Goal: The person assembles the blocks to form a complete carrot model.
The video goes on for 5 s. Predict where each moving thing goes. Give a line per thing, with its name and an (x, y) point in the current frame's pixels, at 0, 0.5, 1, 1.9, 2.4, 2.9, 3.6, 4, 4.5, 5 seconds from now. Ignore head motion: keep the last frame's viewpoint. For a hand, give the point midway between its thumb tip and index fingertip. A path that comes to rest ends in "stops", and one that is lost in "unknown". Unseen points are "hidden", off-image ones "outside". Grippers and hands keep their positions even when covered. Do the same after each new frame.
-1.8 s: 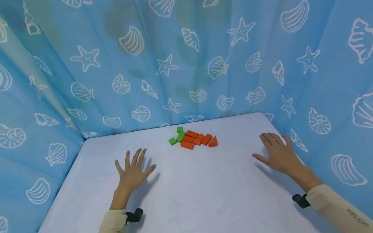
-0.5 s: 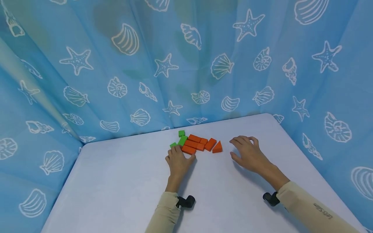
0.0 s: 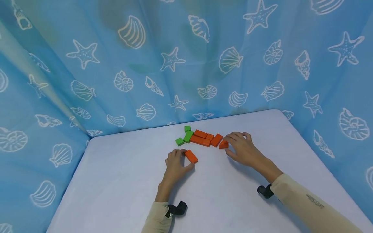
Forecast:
orange rectangular block: (191, 157) (189, 166) (188, 167) (188, 167) (188, 167) (188, 166) (190, 169) stops
orange rectangular block: (196, 139) (196, 139) (196, 139) (195, 143) (196, 148) (197, 151) (200, 168) stops
left hand: (193, 155) (191, 164) (189, 165) (188, 165) (188, 164) (188, 164) (190, 166) stops
right hand: (226, 143) (209, 140) (203, 139) (200, 145) (201, 151) (199, 151) (201, 168) (199, 167) (200, 150) (202, 132)

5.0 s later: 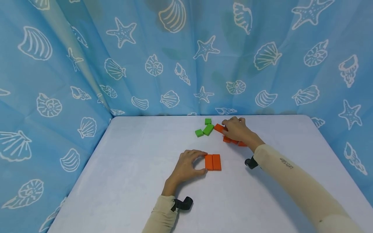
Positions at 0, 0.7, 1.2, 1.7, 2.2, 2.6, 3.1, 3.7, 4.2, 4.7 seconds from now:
orange rectangular block: (220, 129) (219, 132) (219, 129) (226, 146) (227, 160) stops
right hand: (224, 128) (220, 133) (219, 130) (226, 146) (226, 159) (224, 160) (226, 151) (229, 138) (229, 140) (227, 145)

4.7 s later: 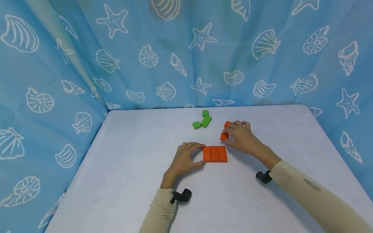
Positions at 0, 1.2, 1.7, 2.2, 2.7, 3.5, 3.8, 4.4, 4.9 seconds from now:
small orange square block: (224, 137) (213, 163) stops
small orange square block: (228, 124) (228, 124) (228, 124) (228, 124) (228, 124) (228, 124) (228, 124) (227, 129) (225, 140)
right hand: (225, 137) (215, 161) (214, 163) (215, 161) (224, 136) (230, 124) (230, 125) (229, 130) (226, 140)

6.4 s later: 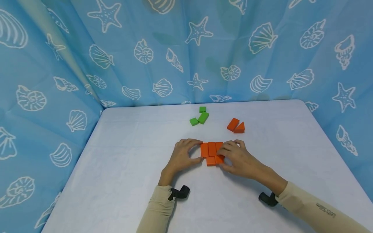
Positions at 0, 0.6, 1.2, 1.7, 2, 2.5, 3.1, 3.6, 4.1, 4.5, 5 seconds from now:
orange rectangular block: (233, 124) (233, 124) (233, 124) (233, 124) (233, 124) (229, 127) (226, 126) (227, 126) (224, 136) (221, 149) (216, 162)
right hand: (220, 159) (220, 160) (219, 159) (224, 139) (231, 123) (232, 125) (228, 127) (229, 126) (227, 136) (223, 149) (219, 161)

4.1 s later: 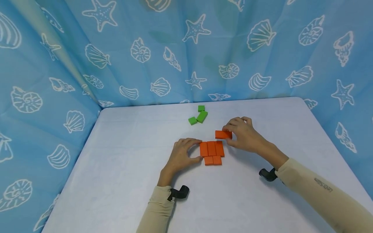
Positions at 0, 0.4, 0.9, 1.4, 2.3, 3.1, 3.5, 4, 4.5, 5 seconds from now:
orange rectangular block: (223, 135) (220, 148) (215, 162) (214, 168) stops
orange triangular block: (240, 126) (240, 126) (240, 126) (240, 126) (239, 128) (240, 127) (237, 131) (233, 142) (222, 157) (216, 169)
right hand: (226, 135) (222, 148) (218, 161) (217, 167) (235, 129) (243, 128) (239, 132) (233, 143) (223, 158) (217, 169)

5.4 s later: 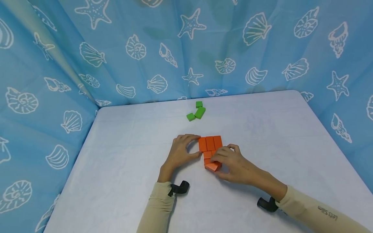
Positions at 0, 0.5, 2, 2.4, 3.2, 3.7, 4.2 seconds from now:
green rectangular block: (200, 113) (200, 113) (199, 114) (201, 117) (208, 132) stops
right hand: (215, 166) (216, 168) (203, 112) (206, 117) (211, 132) (204, 119) (192, 118)

